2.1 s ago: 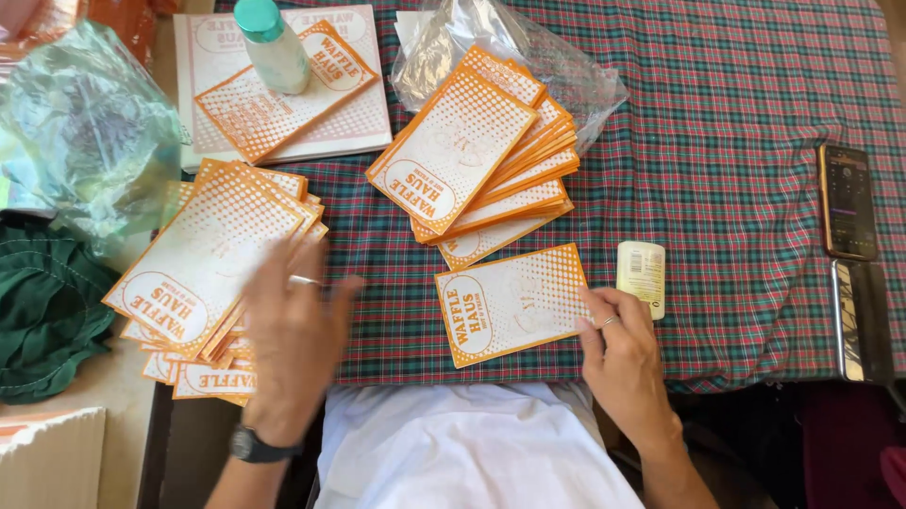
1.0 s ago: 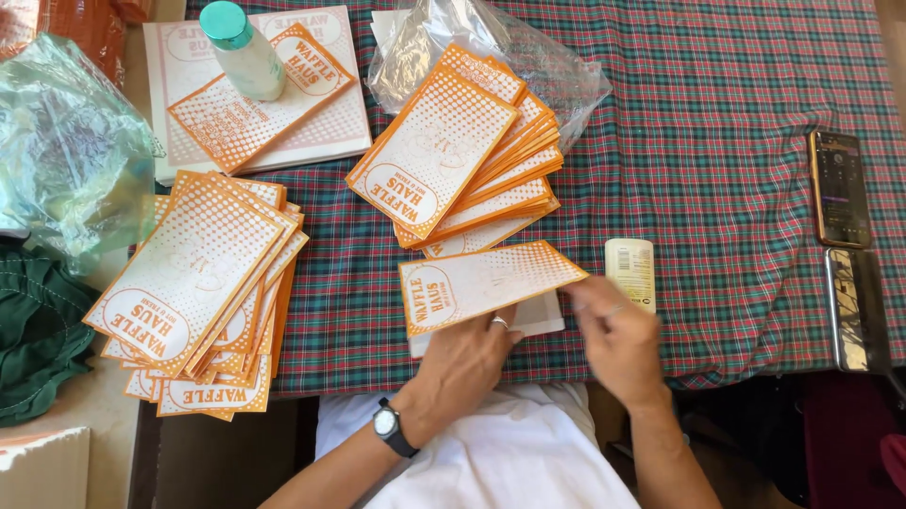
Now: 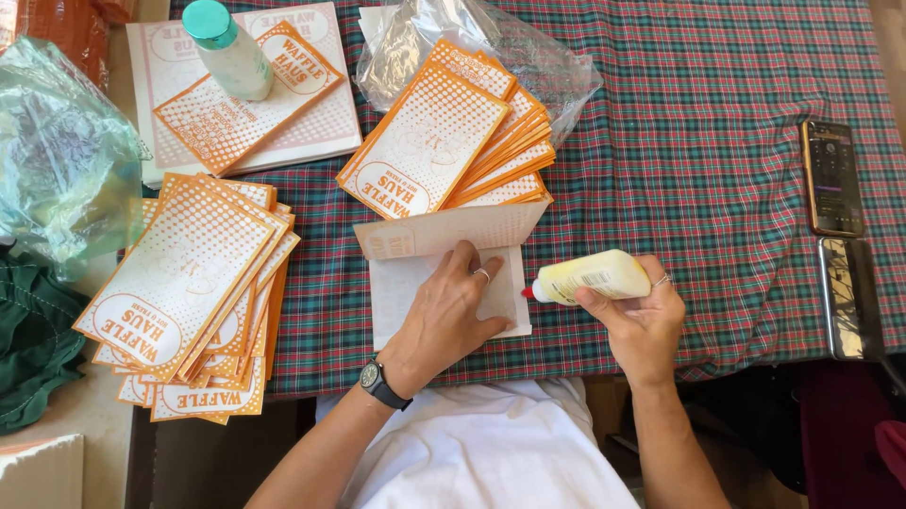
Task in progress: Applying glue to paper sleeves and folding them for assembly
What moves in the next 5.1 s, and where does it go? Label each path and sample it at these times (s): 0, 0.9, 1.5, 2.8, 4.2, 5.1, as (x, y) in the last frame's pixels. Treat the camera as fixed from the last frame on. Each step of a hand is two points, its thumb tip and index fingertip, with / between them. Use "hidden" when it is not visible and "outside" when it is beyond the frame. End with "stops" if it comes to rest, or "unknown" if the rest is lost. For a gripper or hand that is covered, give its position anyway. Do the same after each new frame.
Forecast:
glue bottle with red tip: (590, 279) (605, 310) (496, 337) (610, 268) stops
orange and white paper sleeve: (447, 276) (446, 274) (444, 255) (451, 295) stops
left hand: (503, 324)/(496, 262) (503, 324)/(498, 260) (474, 268)/(471, 299) (400, 354)/(420, 337) (510, 320)/(511, 294) (454, 338)/(412, 267)
right hand: (580, 288)/(606, 265) (596, 324)/(621, 302) (482, 348)/(503, 321) (527, 334)/(522, 329) (521, 332)/(505, 256) (504, 260)/(501, 227)

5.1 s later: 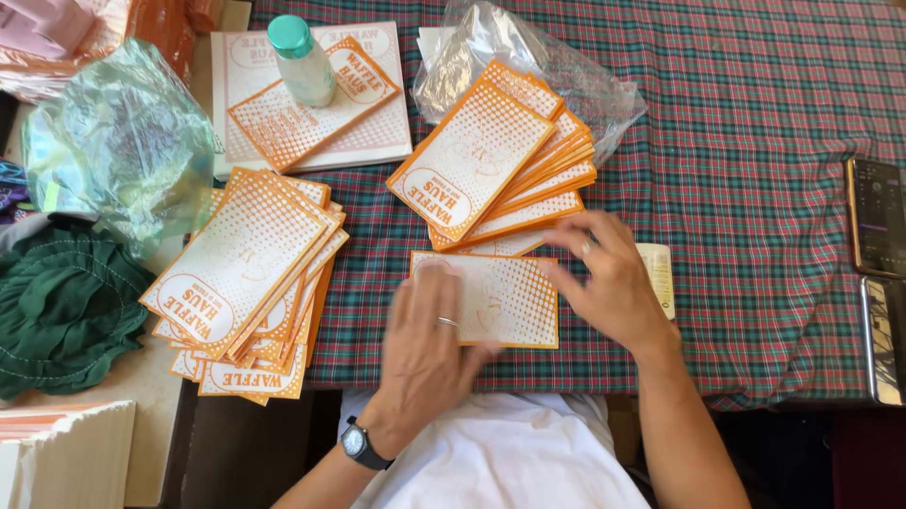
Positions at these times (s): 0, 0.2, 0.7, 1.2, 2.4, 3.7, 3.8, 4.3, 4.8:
glue bottle with red tip: (657, 281) (657, 281) (657, 281) (657, 281) (648, 292) (628, 322) (631, 329) (626, 342) (495, 351)
orange and white paper sleeve: (484, 300) (483, 307) (215, 247) (240, 259) stops
orange and white paper sleeve: (471, 158) (471, 155) (507, 269) (505, 307) (491, 296) (485, 298) (486, 297) (485, 298) (483, 287)
left hand: (489, 340)/(455, 268) (505, 399)/(503, 307) (195, 317)/(217, 258) (475, 354)/(461, 302) (525, 323)/(512, 303) (535, 341)/(526, 274) (535, 342)/(527, 275) (523, 332)/(525, 283) (491, 282)/(503, 298)
right hand: (543, 268)/(542, 237) (522, 199)/(487, 170) (526, 291)/(510, 285) (592, 321)/(579, 289) (637, 292)/(666, 268) (619, 335)/(645, 311) (620, 342)/(647, 317) (614, 356)/(645, 333) (487, 367)/(504, 336)

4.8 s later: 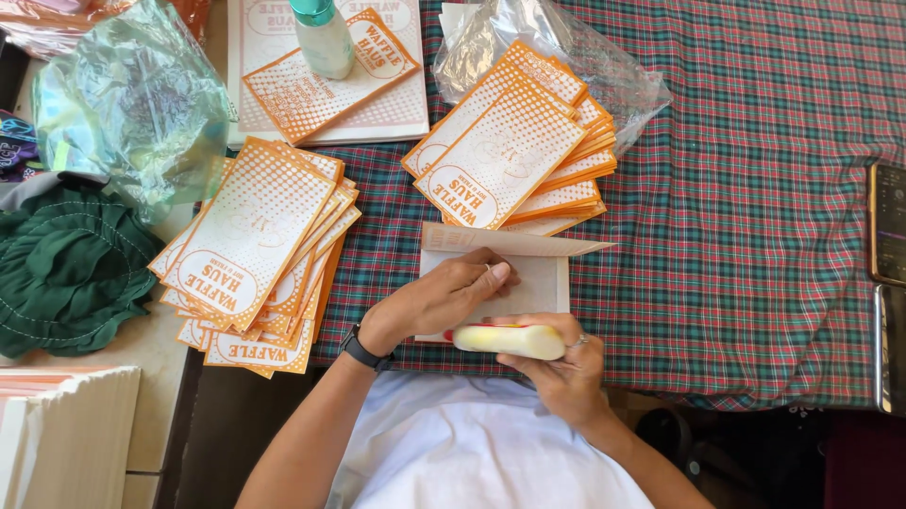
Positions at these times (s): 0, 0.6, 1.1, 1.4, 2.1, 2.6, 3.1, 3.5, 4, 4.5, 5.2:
glue bottle with red tip: (508, 339) (662, 299) stops
orange and white paper sleeve: (495, 276) (499, 293) (498, 295) (497, 296) (497, 295) (494, 291) (517, 299) (499, 332) (235, 164) (263, 220) (263, 220)
orange and white paper sleeve: (500, 154) (500, 154) (500, 154) (500, 154) (500, 154) (500, 154) (500, 154) (512, 183) (515, 301) stops
left hand: (505, 271)/(515, 288) (496, 375)/(494, 370) (445, 343)/(462, 330) (441, 342)/(460, 330) (475, 343)/(470, 326) (495, 298)/(496, 279) (500, 334)/(484, 271) (487, 371)/(523, 328) (185, 247)/(210, 232) (487, 343)/(485, 303) (457, 298)/(458, 293)
right hand: (497, 355)/(515, 326) (674, 294)/(686, 269) (565, 345)/(560, 339) (560, 346)/(555, 338) (555, 340)/(560, 258) (556, 342)/(558, 257) (554, 249)/(550, 217) (538, 205)/(515, 195) (504, 352)/(511, 316) (607, 327)/(591, 297) (585, 329)/(541, 306)

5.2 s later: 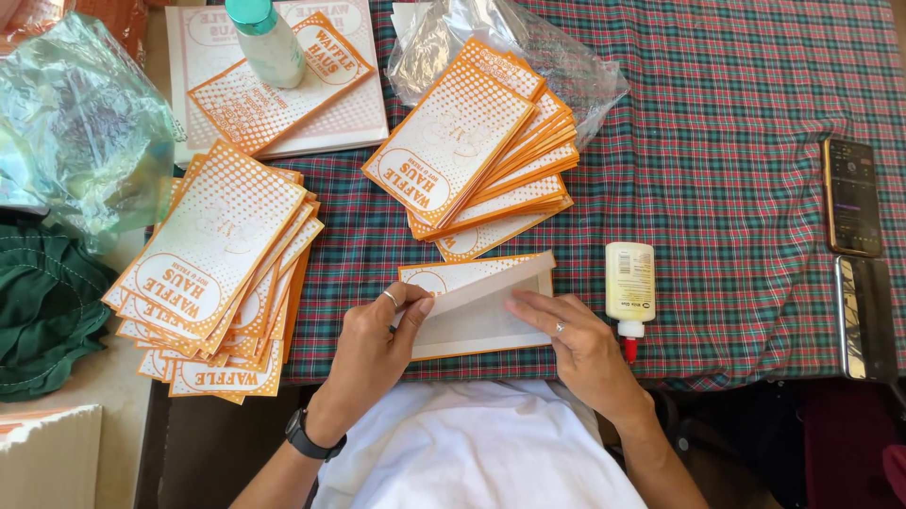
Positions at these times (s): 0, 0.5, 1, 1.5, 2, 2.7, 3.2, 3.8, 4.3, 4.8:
orange and white paper sleeve: (477, 304) (485, 296) (508, 271) stops
left hand: (425, 303)/(426, 298) (433, 329)/(454, 306) (472, 307)/(481, 289) (450, 305)/(448, 298) (452, 317)/(433, 316) (456, 327)/(448, 295) (453, 317)/(448, 294) (460, 338)/(453, 294) (462, 340)/(451, 305) (462, 342)/(454, 305)
right hand: (556, 323)/(510, 304) (561, 318)/(535, 309) (510, 359)/(494, 325) (467, 386)/(457, 340) (468, 386)/(465, 333) (473, 383)/(466, 337) stops

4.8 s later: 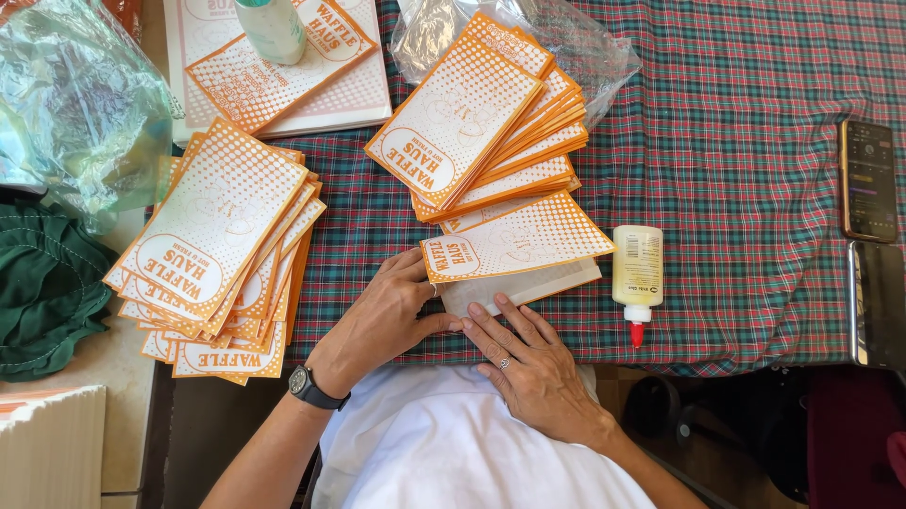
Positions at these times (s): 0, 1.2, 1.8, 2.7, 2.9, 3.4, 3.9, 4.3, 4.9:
glue bottle with red tip: (637, 274) (637, 274) (637, 274) (637, 274) (637, 274) (637, 274) (637, 274) (637, 274) (651, 257)
orange and white paper sleeve: (514, 252) (513, 252) (514, 252) (512, 253) (518, 252) (505, 260) (503, 262) (501, 261) (490, 251)
left hand: (466, 325)/(459, 288) (461, 328)/(463, 282) (463, 328)/(460, 288) (474, 308)/(452, 288) (499, 291)/(476, 305) (494, 301)/(506, 296) (477, 306)/(489, 292) (463, 301)/(476, 281) (522, 275)/(532, 245)
right hand: (481, 363)/(463, 323) (522, 358)/(532, 297) (501, 367)/(495, 311) (468, 380)/(449, 335) (471, 379)/(457, 349) (548, 341)/(565, 287) (532, 346)/(535, 299) (576, 317)/(588, 288) (641, 262)/(667, 232)

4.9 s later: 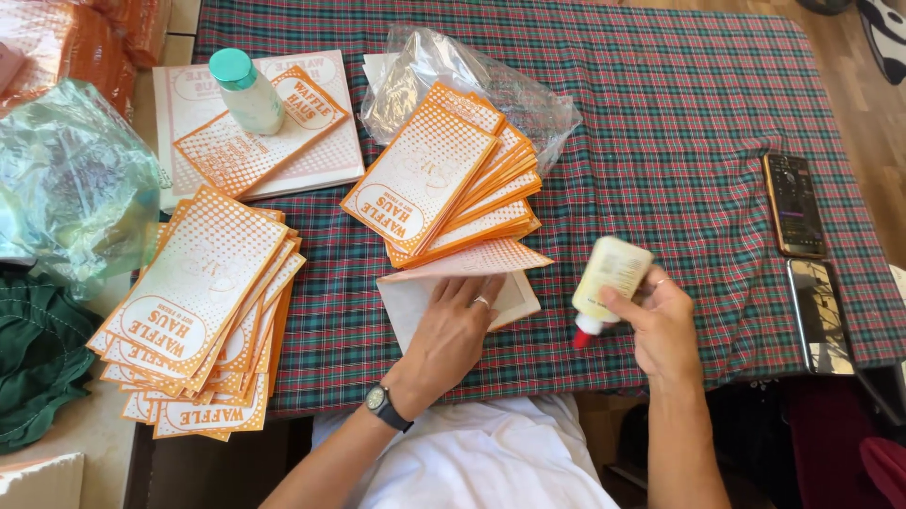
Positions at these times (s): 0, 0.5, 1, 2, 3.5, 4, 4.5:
glue bottle with red tip: (609, 286) (578, 280) (556, 253) (568, 324) (583, 302) stops
orange and white paper sleeve: (460, 290) (440, 309) (438, 300) (439, 312) stops
left hand: (491, 310)/(499, 281) (483, 316)/(486, 279) (488, 334)/(488, 270) (485, 332)/(485, 285) (387, 373)/(397, 354) (377, 367)/(397, 345) (387, 365)/(393, 342)
right hand: (599, 291)/(620, 262) (579, 291)/(604, 268) (553, 263)/(576, 248) (569, 333)/(588, 309) (515, 344)/(509, 342) (501, 348)/(489, 333) (499, 348)/(488, 334)

